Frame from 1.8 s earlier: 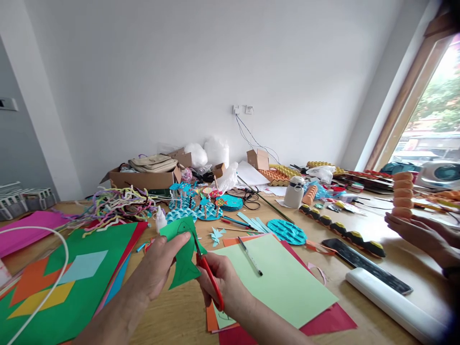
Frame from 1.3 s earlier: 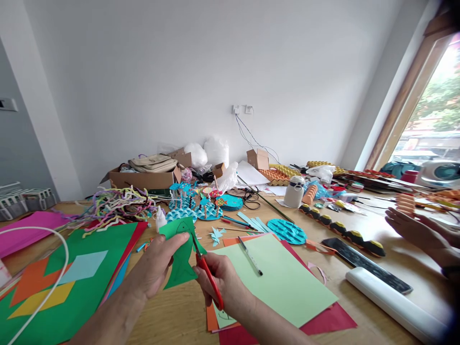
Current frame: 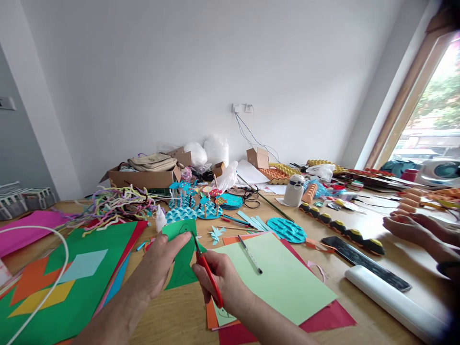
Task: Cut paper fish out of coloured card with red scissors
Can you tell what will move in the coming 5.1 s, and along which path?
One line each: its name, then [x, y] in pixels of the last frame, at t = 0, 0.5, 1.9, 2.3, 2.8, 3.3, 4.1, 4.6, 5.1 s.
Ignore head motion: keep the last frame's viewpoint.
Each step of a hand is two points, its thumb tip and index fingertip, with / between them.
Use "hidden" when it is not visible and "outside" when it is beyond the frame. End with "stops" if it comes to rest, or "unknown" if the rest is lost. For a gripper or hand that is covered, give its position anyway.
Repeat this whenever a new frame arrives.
green card fish: [181, 250] [180, 250] [180, 254] [179, 255] [178, 256] [178, 257] [178, 258] stops

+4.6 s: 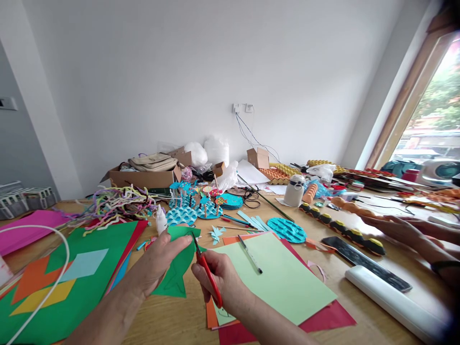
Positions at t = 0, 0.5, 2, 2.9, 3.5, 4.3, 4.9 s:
green card fish: [177, 260] [177, 260] [156, 248] [144, 241] stops
red scissors: [206, 269] [205, 269] [212, 257] [178, 337] stops
curved green card offcut: hidden hidden [177, 259] [177, 259] [176, 254] [189, 251] [176, 281]
left hand: [192, 236]/[188, 242] [194, 235]/[189, 242] [176, 230]/[177, 227] [163, 220]/[155, 226] [164, 222]/[155, 229] [161, 220]/[154, 226] [163, 224]/[156, 229]
right hand: [189, 267]/[200, 277] [190, 267]/[200, 277] [199, 265]/[207, 272] [189, 286]/[190, 280] [185, 273]/[187, 266] [199, 258]/[198, 259] [198, 288]/[190, 283]

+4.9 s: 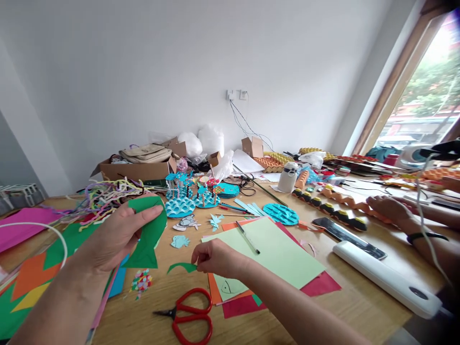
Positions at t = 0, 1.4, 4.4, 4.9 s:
green card fish: [149, 231] [161, 230] [151, 206] [156, 208]
red scissors: [186, 315] [186, 315] [210, 221] [205, 248]
curved green card offcut: [183, 265] [217, 214] hidden [218, 216]
left hand: [166, 212]/[159, 218] [175, 216]/[173, 208] [179, 208]/[180, 223] [182, 206]/[184, 212]
right hand: [201, 271]/[193, 268] [221, 213]/[221, 210] [191, 211]/[198, 221] [190, 242]/[196, 250]

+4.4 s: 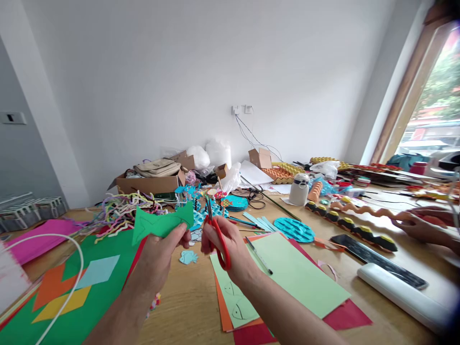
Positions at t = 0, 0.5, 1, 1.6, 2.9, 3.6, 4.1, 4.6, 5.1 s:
green card fish: [162, 222] [167, 224] [174, 229] [174, 229] [176, 231] [176, 230] [178, 234] [194, 238] [186, 239]
red scissors: [218, 238] [214, 266] [219, 266] [219, 267] [219, 266] [221, 267] [222, 271] [242, 245] [238, 250]
left hand: [188, 224]/[189, 239] [191, 222]/[193, 228] [198, 227]/[203, 235] [198, 228]/[203, 236] [200, 229]/[206, 236] [200, 229]/[205, 236] [199, 230]/[202, 237] [214, 243]/[215, 255] [210, 238]/[210, 245]
right hand: [199, 227]/[206, 237] [198, 259]/[204, 268] [202, 260]/[209, 270] [203, 261]/[211, 272] [203, 260]/[211, 270] [204, 261]/[210, 270] [206, 258]/[211, 272] [221, 245]/[227, 237] [220, 244]/[225, 248]

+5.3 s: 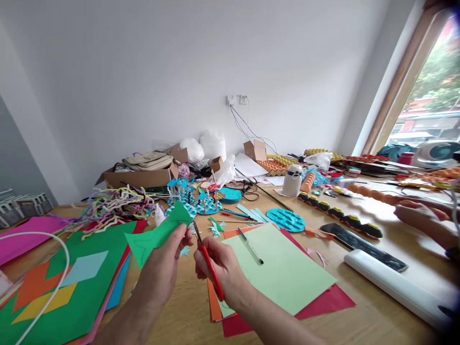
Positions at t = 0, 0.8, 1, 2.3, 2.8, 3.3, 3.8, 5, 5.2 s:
green card fish: [158, 235] [162, 235] [163, 236] [163, 234] [163, 225] [165, 226] stops
left hand: [184, 226]/[189, 232] [187, 237]/[192, 229] [187, 237]/[191, 228] [188, 229]/[194, 230] stops

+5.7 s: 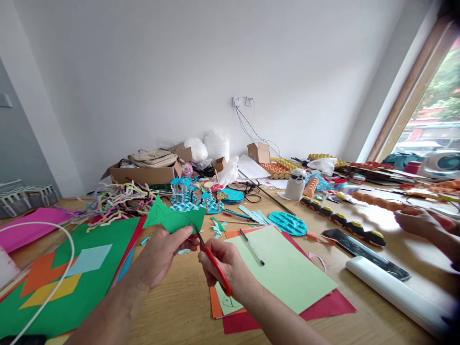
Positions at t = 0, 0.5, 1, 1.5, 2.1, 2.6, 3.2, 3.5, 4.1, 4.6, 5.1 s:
left hand: [196, 227]/[197, 232] [195, 228]/[195, 234] [192, 222]/[191, 227] [193, 224]/[192, 229] [192, 224]/[192, 227] [193, 224]/[194, 227] [192, 221]/[192, 224] [192, 222]/[192, 229] [194, 225]/[189, 246] [198, 224]/[196, 246] [198, 226]/[196, 245]

